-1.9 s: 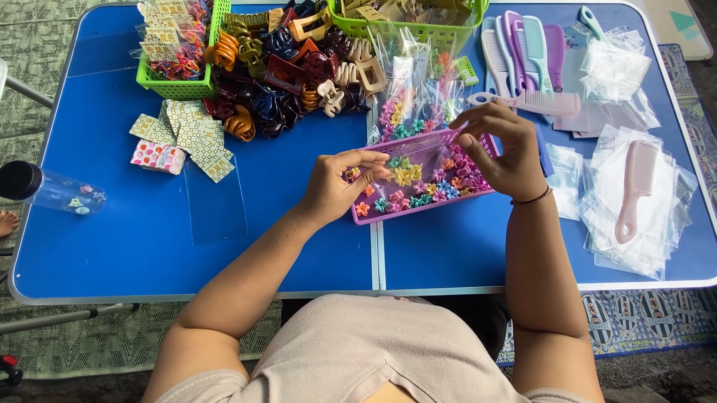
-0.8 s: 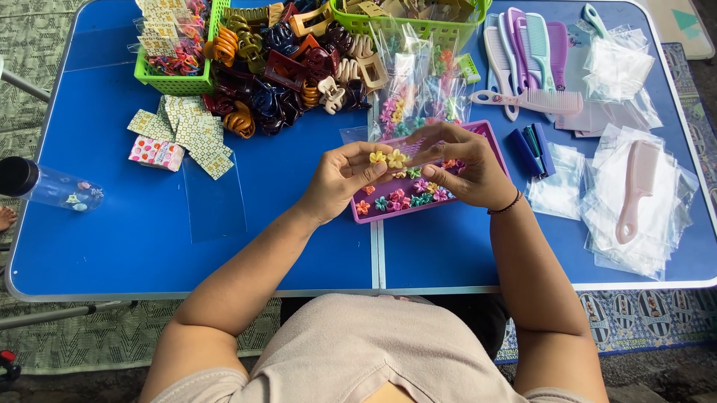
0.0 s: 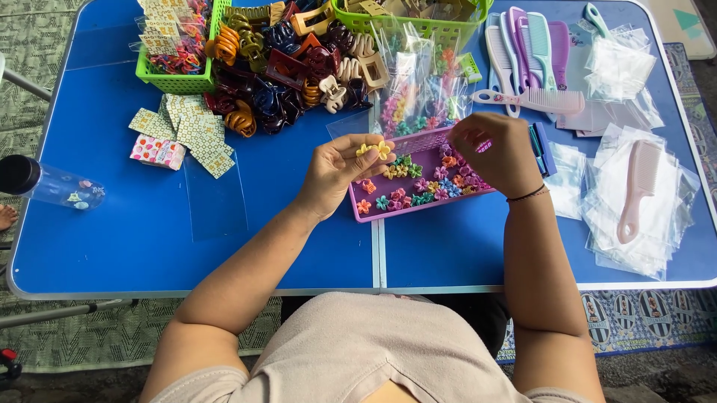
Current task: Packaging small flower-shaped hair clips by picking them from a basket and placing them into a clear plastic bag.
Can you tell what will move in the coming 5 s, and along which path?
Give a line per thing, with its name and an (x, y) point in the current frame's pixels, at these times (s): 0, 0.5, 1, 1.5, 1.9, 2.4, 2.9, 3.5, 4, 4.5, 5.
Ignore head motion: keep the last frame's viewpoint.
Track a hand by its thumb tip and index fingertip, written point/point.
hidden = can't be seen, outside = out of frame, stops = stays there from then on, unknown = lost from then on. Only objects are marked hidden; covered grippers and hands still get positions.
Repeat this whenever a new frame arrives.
lilac flower hair clips: hidden hidden hidden hidden hidden hidden (447, 141) (450, 137) (449, 140) (445, 160) (450, 156)
right hand: (451, 137)/(451, 135) (437, 173)/(431, 167) (444, 161)/(439, 152) (454, 159)/(455, 149) (462, 157)/(464, 150) (449, 158)/(447, 156) (440, 137)/(433, 148) (461, 127)/(431, 125) (457, 145)/(430, 119) (438, 170)/(424, 165) (414, 193)/(426, 186)

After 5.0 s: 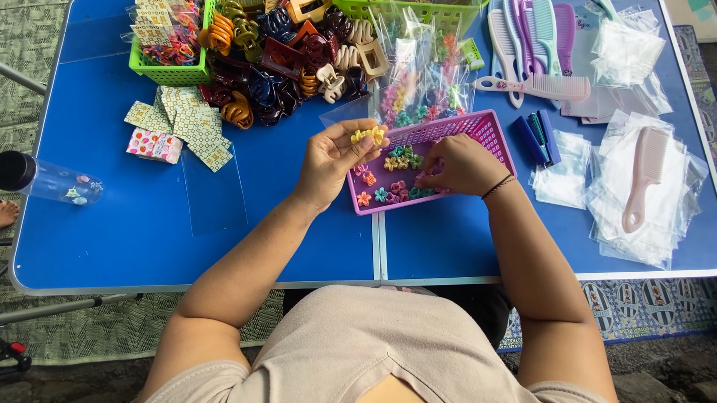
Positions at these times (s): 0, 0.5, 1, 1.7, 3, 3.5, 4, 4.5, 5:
clear plastic bag with yellow flower clips: (372, 128) (372, 127) (373, 126) (371, 128) (375, 126) (377, 126) (387, 133) (392, 143) (398, 151)
purple flower hair clip: hidden hidden hidden hidden (463, 113) (456, 115) (440, 125) (442, 122) (437, 139)
pink flower hair clip: (423, 179) (443, 117) (445, 120) (439, 144) hidden hidden hidden hidden hidden
left hand: (372, 137)/(375, 122) (372, 137)/(374, 120) (371, 137)/(373, 120) (371, 139)/(373, 122) (371, 139)/(374, 120) (370, 137)/(373, 120) (375, 142)/(382, 127) (379, 150)/(389, 132) (388, 163)/(398, 143)
right hand: (415, 183)/(427, 176) (456, 124)/(432, 122) (464, 131)/(426, 98) (483, 135)/(479, 131) (474, 111)/(450, 108) (468, 109)/(441, 105) (438, 125)/(432, 115) (448, 132)/(442, 119) (428, 150)/(434, 128)

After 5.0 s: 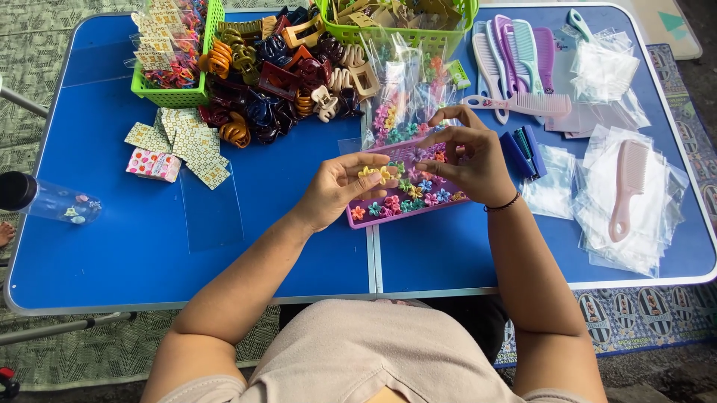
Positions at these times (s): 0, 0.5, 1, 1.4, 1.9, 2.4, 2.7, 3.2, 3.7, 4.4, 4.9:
clear plastic bag with yellow flower clips: (389, 166) (386, 175) (381, 169) (375, 165) (376, 168) (372, 169) (372, 173) (358, 145) (360, 145) (380, 159) (385, 173)
purple flower hair clip: (426, 154) (395, 176) (381, 160) (374, 154) (377, 158) (365, 160) (363, 168) (337, 152) (340, 149) (354, 162) (367, 176)
purple flower hair clip: hidden hidden hidden hidden hidden hidden hidden hidden hidden (439, 140) (414, 167)
left hand: (380, 177)/(389, 159) (389, 188)/(396, 175) (381, 175)/(390, 163) (376, 170)/(386, 160) (384, 179)/(393, 169) (380, 177)/(390, 163) (388, 183)/(397, 168) (360, 154)/(368, 137) (356, 152)/(367, 138) (371, 169)/(386, 156) (383, 188)/(399, 177)
right hand: (418, 165)/(423, 144) (393, 181)/(389, 162) (450, 158)/(389, 154) (431, 172)/(394, 149) (421, 188)/(387, 156) (406, 198)/(383, 161) (393, 201)/(372, 161) (431, 131)/(419, 146) (437, 176)/(419, 172) (436, 144)/(437, 126) (412, 176)/(414, 158)

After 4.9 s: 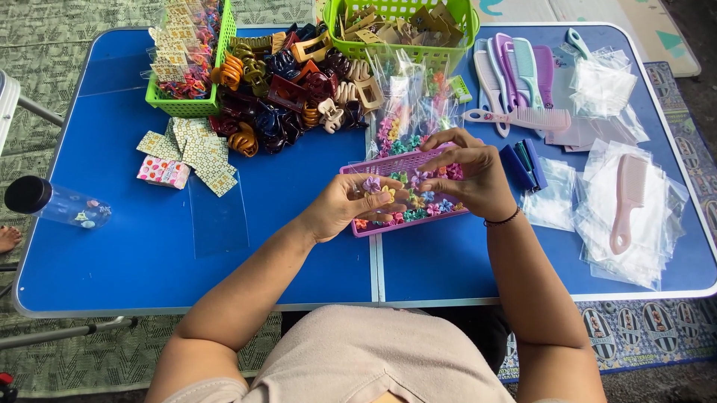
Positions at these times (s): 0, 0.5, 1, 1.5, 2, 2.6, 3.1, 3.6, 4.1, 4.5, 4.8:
clear plastic bag with yellow flower clips: (390, 182) (387, 188) (385, 188) (383, 190) (377, 180) (373, 178) (372, 169) (384, 171) (387, 172) (390, 186) (405, 160)
purple flower hair clip: (372, 185) (373, 187) (372, 187) (369, 189) (362, 180) (358, 177) (355, 173) (369, 173) (375, 173) (388, 187) (399, 159)
purple flower hair clip: (418, 177) (396, 188) (396, 190) (393, 191) (379, 178) (372, 174) (372, 168) (384, 170) (389, 169) (396, 187) (414, 154)
left hand: (388, 197)/(403, 186) (393, 200)/(402, 188) (391, 198)/(401, 191) (391, 198)/(399, 192) (386, 186)/(395, 178) (383, 183)/(391, 171) (382, 178)/(388, 163) (382, 184)/(383, 162) (383, 184)/(383, 165) (389, 196)/(389, 169) (382, 178)/(380, 155)
right hand: (416, 185)/(418, 168) (401, 195)/(393, 178) (406, 189)/(394, 179) (401, 193)/(390, 181) (426, 199)/(383, 172) (399, 201)/(379, 174) (408, 177)/(408, 144) (404, 167)/(399, 159) (401, 168)/(398, 157) (407, 181)/(401, 179) (432, 151)/(428, 150)

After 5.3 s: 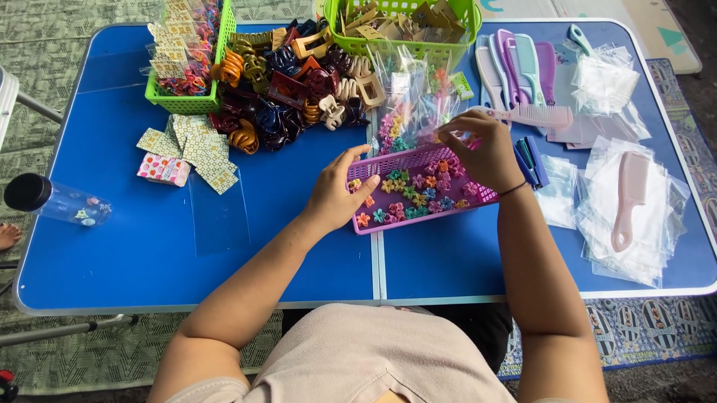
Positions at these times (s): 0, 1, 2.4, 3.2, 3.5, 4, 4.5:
clear plastic bag: hidden hidden (562, 199) (567, 182) (564, 136) (396, 173) (397, 170)
dark blue stapler: (531, 163) (513, 155) (540, 162) stops
left hand: (377, 175)/(369, 147) (375, 176)/(372, 151) (341, 148)/(322, 114) (353, 161)/(351, 133) (355, 158)/(356, 142) (383, 182)/(380, 161) (377, 173)/(380, 170)
right hand: (440, 132)/(438, 130) (497, 177)/(504, 162) (564, 183)/(585, 183) (580, 163)/(583, 161) (591, 109)/(607, 108) (411, 156)/(413, 159) (415, 165)/(416, 155)

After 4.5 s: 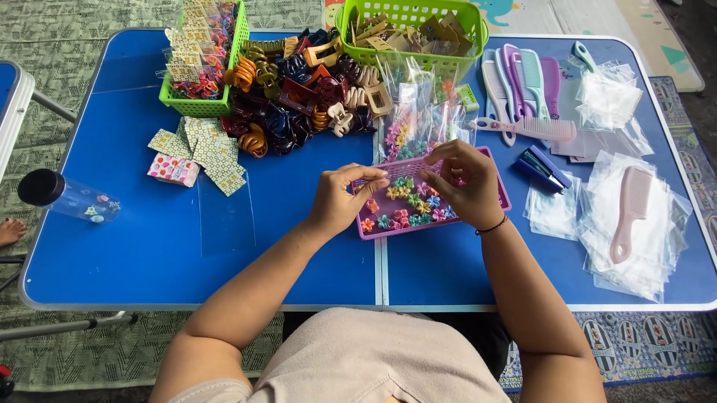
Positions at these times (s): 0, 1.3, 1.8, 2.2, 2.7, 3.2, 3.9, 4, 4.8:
orange flower hair clip: hidden hidden (432, 196) (438, 177) (446, 153) (449, 152) (454, 152) (457, 150) (444, 163)
left hand: (384, 178)/(387, 176) (373, 167)/(378, 165) (382, 176)/(389, 175) (383, 177)/(388, 174) (383, 175)/(388, 173) (381, 174)/(384, 169) (381, 173)/(384, 170) (380, 174)/(385, 171) (385, 178)/(390, 177)
right hand: (421, 171)/(423, 161) (452, 149)/(454, 152) (417, 210)/(428, 203) (431, 194)/(432, 189) (449, 154)/(453, 141) (467, 165)/(456, 165) (463, 147)/(446, 152) (462, 144)/(440, 147) (442, 165)/(438, 163)

